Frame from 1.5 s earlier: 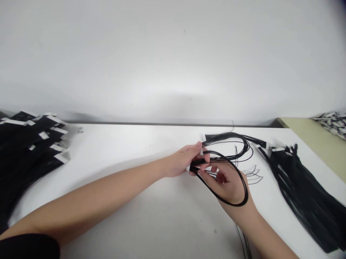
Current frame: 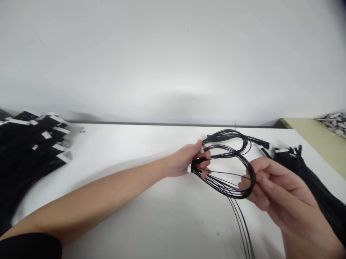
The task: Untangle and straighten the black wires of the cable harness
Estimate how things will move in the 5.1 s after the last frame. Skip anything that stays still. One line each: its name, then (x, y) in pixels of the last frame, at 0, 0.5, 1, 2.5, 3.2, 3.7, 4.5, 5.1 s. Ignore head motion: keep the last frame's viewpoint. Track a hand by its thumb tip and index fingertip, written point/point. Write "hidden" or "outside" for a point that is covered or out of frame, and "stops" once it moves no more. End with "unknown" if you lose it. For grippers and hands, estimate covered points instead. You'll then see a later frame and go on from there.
black wire harness with white connectors: (224, 164) (226, 171) (225, 172) (220, 171) (222, 175) (222, 177) (222, 180) (220, 182)
left hand: (203, 138)/(208, 159) (204, 141)/(209, 165) (207, 143)/(209, 166) (203, 139)/(205, 162) (207, 145)/(208, 168) (208, 146)/(210, 171) (210, 148)/(208, 173) (213, 151)/(210, 177)
right hand: (256, 178)/(248, 174) (286, 168)/(282, 164) (287, 168)/(279, 155) (314, 167)/(297, 163) (259, 163)/(258, 159) (235, 166)/(237, 166) (233, 167)/(232, 169) (228, 166)/(223, 167)

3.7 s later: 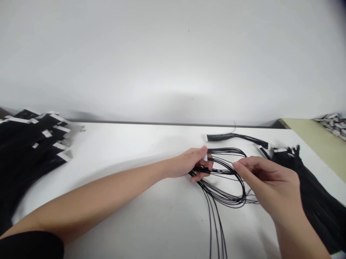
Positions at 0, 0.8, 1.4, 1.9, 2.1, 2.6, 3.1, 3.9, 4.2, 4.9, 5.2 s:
black wire harness with white connectors: (222, 176) (222, 178) (220, 180) (218, 158) (219, 160) (220, 162) (219, 158) (222, 169) (222, 174) (222, 176) (221, 177)
left hand: (209, 145)/(210, 170) (211, 148)/(208, 172) (214, 150)/(210, 175) (200, 134)/(203, 154) (201, 135)/(205, 156) (202, 135)/(206, 158) (201, 135)/(204, 154) (207, 142)/(208, 165) (210, 145)/(209, 168) (211, 147)/(209, 172) (212, 148)/(210, 173)
right hand: (235, 165)/(237, 165) (233, 166)/(231, 168) (228, 165)/(223, 166) (224, 163)/(227, 172) (208, 173)/(206, 175) (206, 172)/(207, 176) (228, 165)/(226, 166) (295, 145)/(288, 146) (244, 164)/(247, 163) (235, 171)/(232, 177) (235, 168)/(231, 171)

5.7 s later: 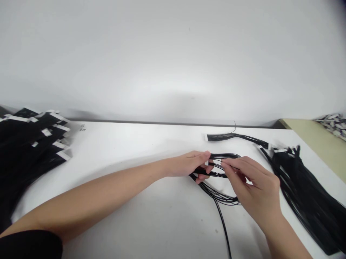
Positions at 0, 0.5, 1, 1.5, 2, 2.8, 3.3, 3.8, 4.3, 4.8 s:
black wire harness with white connectors: (219, 178) (220, 166) (222, 164) (223, 170) (220, 166) (220, 157) (221, 157) (222, 171) (221, 171) (221, 175)
left hand: (214, 150)/(208, 173) (206, 138)/(205, 162) (203, 137)/(205, 161) (204, 139)/(205, 164) (203, 137)/(204, 160) (201, 134)/(203, 154) (200, 133)/(203, 154) (206, 140)/(206, 162) (206, 141)/(206, 163) (210, 147)/(209, 170)
right hand: (228, 166)/(223, 166) (259, 150)/(260, 148) (207, 173)/(202, 171) (202, 174)/(198, 172) (207, 172)/(202, 172) (211, 171)/(218, 170) (269, 178)/(272, 169) (264, 158)/(259, 152) (301, 149)/(295, 151) (235, 164)/(235, 168)

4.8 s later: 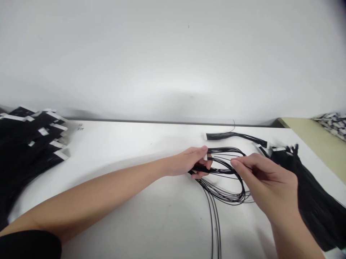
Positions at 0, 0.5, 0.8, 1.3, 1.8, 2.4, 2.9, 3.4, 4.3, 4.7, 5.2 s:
black wire harness with white connectors: (221, 174) (220, 175) (220, 175) (219, 176) (219, 177) (220, 171) (219, 161) (219, 164) (222, 167) (222, 169) (221, 174)
left hand: (210, 145)/(209, 168) (211, 147)/(209, 171) (211, 147)/(207, 172) (211, 146)/(208, 172) (212, 148)/(208, 173) (208, 142)/(207, 166) (202, 134)/(204, 157) (203, 135)/(205, 160) (205, 137)/(206, 162) (206, 140)/(205, 163) (210, 145)/(207, 170)
right hand: (234, 163)/(234, 166) (230, 163)/(228, 164) (231, 164)/(227, 163) (232, 165)/(225, 164) (229, 164)/(226, 165) (236, 157)/(241, 150) (223, 165)/(238, 170) (206, 172)/(203, 172) (270, 155)/(263, 150) (289, 150)/(283, 146) (233, 167)/(236, 172)

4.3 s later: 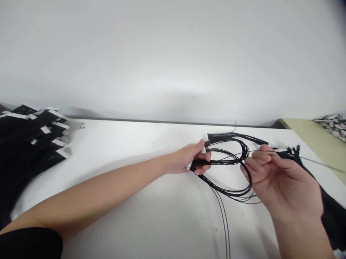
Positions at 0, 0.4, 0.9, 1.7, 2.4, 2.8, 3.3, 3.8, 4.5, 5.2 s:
black wire harness with white connectors: (223, 167) (223, 168) (222, 174) (222, 175) (221, 177) (219, 177) (223, 165) stops
left hand: (206, 137)/(207, 161) (208, 140)/(206, 163) (212, 145)/(208, 170) (214, 148)/(210, 172) (215, 150)/(211, 174) (216, 151)/(209, 174) (205, 137)/(205, 161) (204, 136)/(206, 162) (205, 136)/(207, 162) (205, 135)/(206, 158)
right hand: (272, 155)/(264, 150) (291, 151)/(285, 146) (235, 167)/(238, 172) (235, 166)/(235, 167) (231, 166)/(227, 165) (226, 166)/(222, 166) (250, 152)/(260, 151) (210, 170)/(203, 167) (211, 170)/(208, 169) (255, 178)/(260, 175)

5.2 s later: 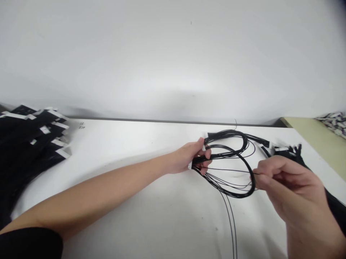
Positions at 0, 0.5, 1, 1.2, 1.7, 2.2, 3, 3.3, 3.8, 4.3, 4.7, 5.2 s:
black wire harness with white connectors: (224, 162) (225, 172) (223, 173) (223, 174) (223, 174) (223, 175) (221, 176) (220, 176) (220, 157) (223, 162) (223, 160) (223, 165)
left hand: (205, 135)/(206, 157) (211, 142)/(209, 166) (212, 144)/(206, 167) (211, 144)/(207, 168) (212, 145)/(207, 169) (211, 145)/(207, 169) (213, 148)/(207, 170) (214, 149)/(207, 170) (204, 133)/(203, 155) (205, 134)/(205, 158) (205, 134)/(206, 156) (206, 137)/(206, 160)
right hand: (256, 178)/(261, 175) (290, 150)/(279, 151) (243, 167)/(245, 163) (238, 167)/(238, 167) (237, 167)/(237, 167) (239, 168)/(237, 166) (231, 166)/(229, 165) (229, 166)/(225, 167) (229, 162)/(230, 163) (209, 173)/(207, 175) (213, 170)/(212, 172) (259, 153)/(253, 155)

